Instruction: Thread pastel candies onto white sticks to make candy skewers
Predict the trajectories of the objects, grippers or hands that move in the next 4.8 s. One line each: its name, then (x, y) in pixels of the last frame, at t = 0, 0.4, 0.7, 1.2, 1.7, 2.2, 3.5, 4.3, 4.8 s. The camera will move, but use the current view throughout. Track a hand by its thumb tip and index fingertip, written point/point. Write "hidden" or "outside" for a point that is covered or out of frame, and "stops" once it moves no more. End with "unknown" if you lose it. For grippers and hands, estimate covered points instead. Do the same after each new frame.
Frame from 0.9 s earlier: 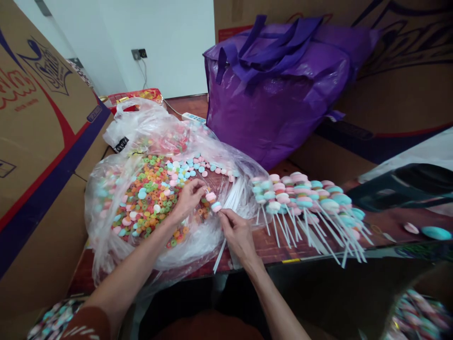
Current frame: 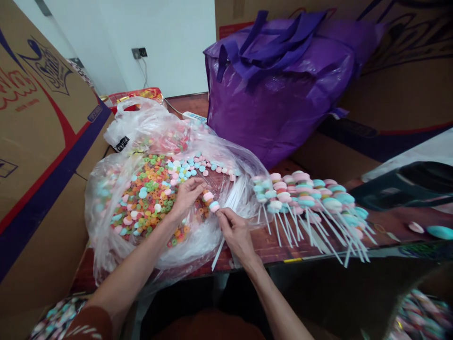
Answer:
white stick with pastel candies: (214, 207) (215, 207) (218, 207) (226, 203) (225, 203) (222, 204) (216, 204) (221, 204) (277, 206)
pink round candy: (209, 197) (209, 198) (214, 198) (224, 194) (221, 194) (219, 195) (212, 195) (218, 198) (273, 196)
orange candy ring: (205, 190) (206, 192) (213, 193) (223, 188) (220, 189) (218, 190) (209, 191) (216, 194) hidden
pale pink round candy: hidden hidden hidden hidden hidden (204, 169) (207, 185) (216, 191) (268, 185)
left hand: (208, 183)/(206, 183) (209, 188)/(208, 186) (217, 190)/(213, 188) (213, 175)/(211, 179) (200, 169)/(202, 170) (203, 172)/(208, 167) (207, 185)/(208, 180) (213, 193)/(218, 188) (212, 188)/(211, 181)
right hand: (219, 214)/(215, 218) (219, 213)/(216, 220) (221, 212)/(217, 221) (229, 208)/(226, 218) (228, 209)/(225, 218) (226, 210)/(222, 218) (221, 212)/(215, 212) (225, 210)/(218, 214) (283, 219)/(268, 215)

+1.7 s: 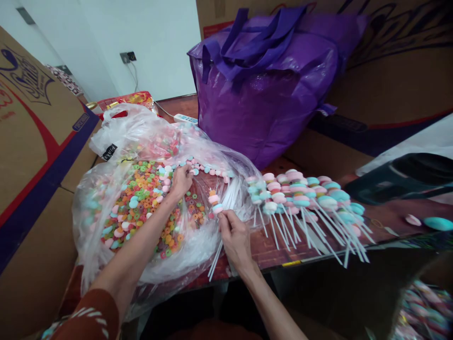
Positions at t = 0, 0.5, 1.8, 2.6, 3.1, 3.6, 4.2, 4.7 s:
white stick with pastel candies: (218, 208) (216, 209) (209, 209) (215, 209) (270, 209) (323, 197) stops
pink round candy: (214, 199) (212, 200) (204, 201) (211, 203) (265, 199) hidden hidden hidden
orange candy ring: (212, 194) (210, 195) (202, 196) (209, 199) hidden hidden hidden hidden
pale pink round candy: hidden (197, 173) (199, 190) (209, 196) (260, 188) hidden hidden hidden
left hand: (192, 174)/(195, 174) (196, 176)/(201, 170) (199, 190)/(201, 185) (206, 198)/(211, 193) (204, 193)/(203, 186) (203, 193)/(205, 189) (206, 174)/(212, 171) (182, 177)/(187, 175)
right hand: (221, 215)/(219, 224) (220, 216)/(216, 223) (214, 218)/(209, 218) (219, 216)/(212, 219) (276, 224)/(262, 219) (304, 211)/(299, 206) (228, 239)/(225, 223) (225, 231)/(224, 241)

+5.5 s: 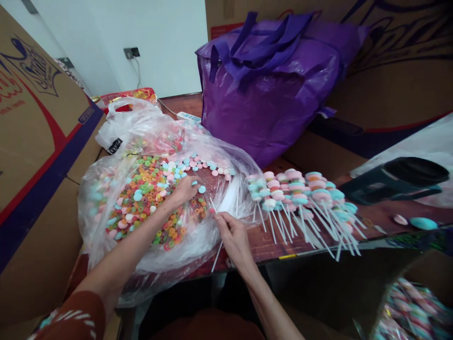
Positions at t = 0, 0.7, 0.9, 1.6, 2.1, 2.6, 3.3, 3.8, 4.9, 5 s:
blue round candy: (202, 189) (202, 187) (201, 186) (205, 190) (209, 194) (213, 202) (208, 201) (207, 202) (208, 199) (210, 199)
left hand: (198, 186)/(203, 187) (203, 190)/(205, 189) (201, 189)/(204, 189) (203, 191)/(207, 186) (205, 197)/(212, 191) (193, 187)/(198, 188) (206, 193)/(205, 193) (190, 179)/(192, 181) (202, 192)/(207, 191) (203, 194)/(211, 195)
right hand: (217, 215)/(215, 226) (219, 218)/(211, 219) (218, 218)/(211, 219) (214, 209)/(208, 211) (215, 208)/(210, 214) (217, 207)/(216, 216) (213, 208)/(210, 216) (211, 209)/(209, 217) (213, 208)/(208, 210) (214, 208)/(210, 213)

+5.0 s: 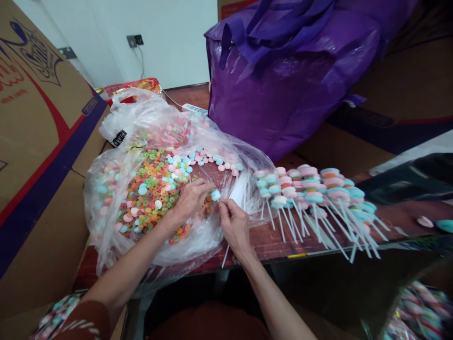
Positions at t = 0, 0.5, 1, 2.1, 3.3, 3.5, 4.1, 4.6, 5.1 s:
white stick: (219, 200) (228, 197) (227, 200) (225, 200) (218, 203) stops
blue round candy: (216, 195) (226, 193) (226, 194) (223, 193) (215, 197) (216, 197) stops
green candy ring: (213, 192) (225, 188) (225, 189) (221, 189) hidden hidden hidden hidden hidden
pink round candy: hidden (222, 166) (210, 176) (208, 190) (209, 188) (213, 191) stops
left hand: (209, 190)/(217, 190) (220, 167)/(224, 170) (214, 176)/(215, 175) (211, 192)/(210, 191) (204, 192)/(212, 185) (206, 197)/(217, 188) (194, 179)/(201, 179) (193, 179)/(198, 177) (194, 188)/(198, 192)
right hand: (220, 204)/(216, 209) (231, 201)/(227, 211) (231, 202)/(227, 211) (226, 205)/(221, 202) (220, 206)/(218, 214) stops

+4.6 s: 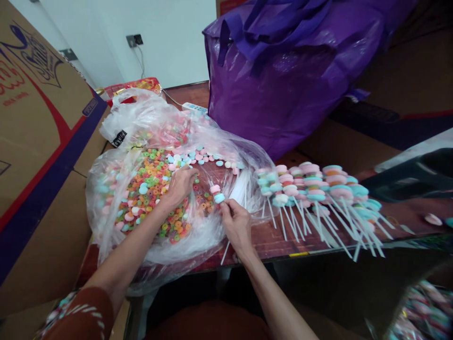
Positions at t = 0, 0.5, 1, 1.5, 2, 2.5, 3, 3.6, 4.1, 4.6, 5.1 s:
small candy ring: (196, 179) (198, 179) (201, 179) (201, 181) (200, 181) (204, 183) (220, 184) (215, 181) (216, 182) stops
blue round candy: hidden hidden hidden hidden hidden hidden hidden (220, 163) (221, 163) (223, 168) (214, 173)
left hand: (193, 178)/(199, 176) (195, 187)/(199, 192) (202, 180)/(203, 178) (201, 182)/(201, 179) (201, 180)/(204, 177) (205, 182)/(205, 178) (223, 183)/(219, 180) (204, 164)/(206, 163) (220, 162)/(220, 165) (220, 169)/(226, 166) (217, 174)/(217, 173)
right hand: (222, 204)/(220, 212) (221, 204)/(219, 212) (219, 205)/(212, 205) (219, 206)/(213, 205) (219, 206)/(213, 206) (218, 206)/(214, 210) (226, 204)/(222, 211) stops

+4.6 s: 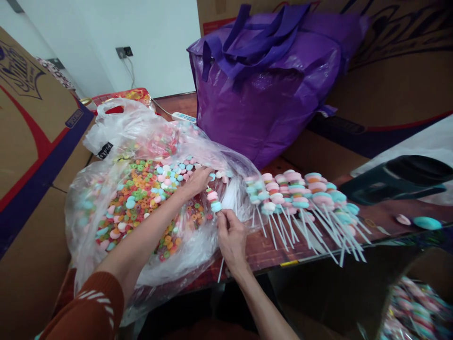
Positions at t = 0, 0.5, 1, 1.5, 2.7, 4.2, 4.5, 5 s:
white stick: (217, 209) (216, 209) (212, 210) (212, 210) (219, 217) (288, 199) stops
blue round candy: (216, 206) (214, 207) (211, 208) (210, 208) (217, 215) (287, 196) stops
pink round candy: (212, 195) (210, 196) (206, 198) (205, 198) (212, 205) (282, 186) stops
blue round candy: (212, 177) (204, 182) (198, 185) (200, 188) (207, 198) (277, 177) stops
white stick: hidden hidden hidden hidden hidden (235, 196) (237, 206) (218, 209)
white round candy: hidden hidden hidden hidden hidden (225, 178) (224, 181) (202, 197)
left hand: (209, 178)/(216, 175) (206, 184)/(207, 182) (203, 189)/(202, 185) (199, 188)/(201, 183) (205, 194)/(205, 190) (225, 180)/(228, 182) (225, 183)/(227, 182) (201, 199)/(203, 199)
right hand: (220, 214)/(216, 221) (219, 214)/(215, 220) (215, 215)/(210, 220) (215, 215)/(211, 222) (227, 224)/(217, 226) (237, 208)/(233, 201) (235, 214)/(236, 213) (225, 226)/(224, 230)

